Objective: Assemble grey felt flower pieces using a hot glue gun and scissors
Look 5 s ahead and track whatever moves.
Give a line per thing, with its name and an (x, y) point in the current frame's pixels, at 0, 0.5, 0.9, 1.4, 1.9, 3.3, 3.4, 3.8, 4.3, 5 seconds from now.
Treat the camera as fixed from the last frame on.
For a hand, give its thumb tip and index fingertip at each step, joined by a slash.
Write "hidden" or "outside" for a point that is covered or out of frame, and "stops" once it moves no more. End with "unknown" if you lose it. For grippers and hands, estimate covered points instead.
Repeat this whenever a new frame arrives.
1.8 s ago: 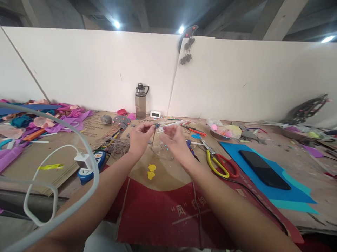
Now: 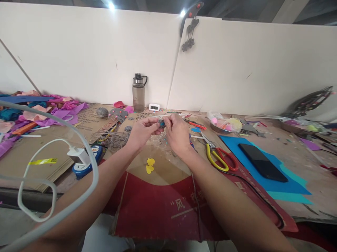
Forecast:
left hand: (163, 123)/(161, 122) (162, 126)/(160, 126) (165, 127)/(161, 125) (155, 125)/(155, 127) (162, 125)/(162, 124) (160, 125)/(155, 125) (160, 124)/(155, 125) (163, 126)/(159, 126) (160, 120)/(160, 126) (159, 122)/(155, 124)
right hand: (166, 117)/(168, 125) (166, 117)/(169, 126) (165, 117)/(171, 126) (160, 124)/(162, 124) (166, 125)/(166, 125) (164, 127)/(163, 129) (164, 126)/(165, 129) (165, 124)/(169, 128) stops

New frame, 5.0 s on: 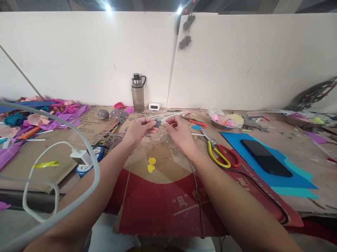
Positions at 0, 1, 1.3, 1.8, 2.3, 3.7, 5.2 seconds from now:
small grey felt flower piece with trailing grey cord: (157, 124) (160, 128) (160, 126) (160, 128) (159, 125) (162, 129) (148, 116)
left hand: (158, 122)/(154, 124) (161, 125)/(158, 125) (160, 124)/(158, 126) (161, 126)/(157, 129) (160, 125)/(158, 126) (162, 127)/(157, 128) (147, 115)/(146, 117)
right hand: (166, 123)/(166, 123) (173, 119)/(170, 121) (172, 116)/(173, 124) (176, 116)/(175, 122) (164, 123)/(161, 124) (172, 121)/(170, 122) (179, 122)/(177, 126)

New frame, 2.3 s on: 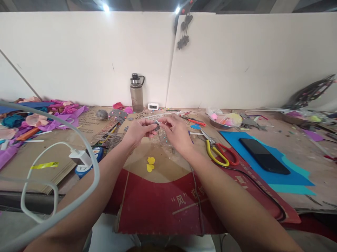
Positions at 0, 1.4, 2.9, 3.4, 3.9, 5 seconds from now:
small grey felt flower piece with trailing grey cord: (158, 125) (160, 128) (146, 116) stops
blue hot glue gun: (174, 132) (174, 132) (174, 132) (187, 123) (170, 118) (167, 121)
left hand: (159, 125)/(156, 126) (161, 127)/(156, 128) (146, 115)/(144, 117) (147, 116)/(145, 118) stops
right hand: (162, 123)/(159, 123) (170, 121)/(168, 122) (178, 121)/(176, 125) (183, 128)/(184, 129) (169, 130)/(170, 122) (169, 133)/(170, 130)

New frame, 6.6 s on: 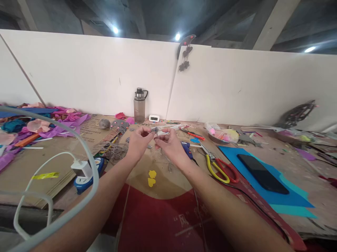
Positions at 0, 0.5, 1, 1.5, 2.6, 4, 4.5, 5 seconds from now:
small grey felt flower piece with trailing grey cord: (155, 130) (160, 133) (161, 134) (161, 135) (158, 134) (152, 130) (137, 125) (147, 130)
left hand: (155, 132)/(151, 133) (161, 135)/(161, 134) (162, 135)/(161, 136) (163, 136)/(161, 138) (158, 134)/(157, 135) (153, 130)/(149, 132) (137, 125)/(133, 127) (149, 129)/(144, 133)
right hand: (156, 139)/(161, 131) (164, 133)/(163, 136) (165, 131)/(166, 140) (165, 130)/(166, 140) (160, 135)/(163, 142) (160, 142)/(158, 145) unknown

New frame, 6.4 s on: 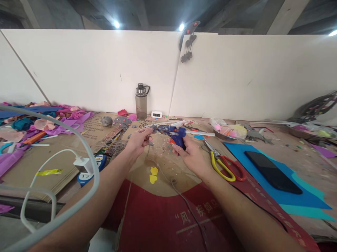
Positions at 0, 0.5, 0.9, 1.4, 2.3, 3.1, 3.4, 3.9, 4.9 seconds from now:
small grey felt flower piece with trailing grey cord: (154, 129) (155, 128) (155, 128) (155, 128) (154, 128) (156, 127) (156, 129) (157, 129) (162, 130)
blue hot glue gun: (175, 134) (175, 134) (175, 134) (175, 134) (183, 133) (184, 141) (195, 147) stops
left hand: (155, 128)/(151, 131) (156, 128)/(152, 131) (156, 128)/(152, 131) (155, 128)/(152, 131) (154, 129)/(151, 130) (155, 129)/(154, 129) (156, 131)/(155, 129) (158, 129)/(156, 131) (161, 132)/(161, 131)
right hand: (174, 144)/(172, 136) (175, 144)/(173, 140) (175, 144)/(174, 140) (176, 144)/(174, 140) (181, 141)/(180, 142) (187, 136)/(190, 137) (157, 134)/(163, 130) (162, 130)/(162, 133) (166, 130)/(166, 133)

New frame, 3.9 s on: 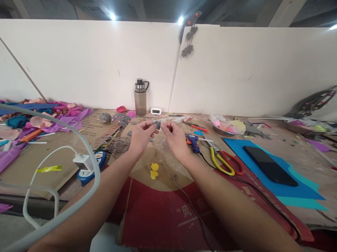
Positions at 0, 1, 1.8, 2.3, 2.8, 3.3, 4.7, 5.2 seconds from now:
small grey felt flower piece with trailing grey cord: (157, 125) (163, 126) (162, 130) (161, 133) (163, 131) (162, 134) (156, 123) (160, 125)
blue hot glue gun: (193, 142) (193, 142) (193, 142) (193, 142) (193, 142) (193, 142) (192, 127) (184, 132)
left hand: (158, 125)/(156, 127) (162, 128)/(161, 127) (159, 129)/(160, 130) (160, 136)/(160, 136) (164, 131)/(162, 132) (161, 134)/(161, 136) (157, 123)/(155, 126) (160, 124)/(158, 127)
right hand: (162, 125)/(162, 129) (166, 126)/(166, 129) (165, 130)/(166, 133) (165, 134)/(164, 132) (167, 130)/(167, 129) (166, 130)/(167, 132) (186, 138)/(186, 132) (182, 142)/(180, 138)

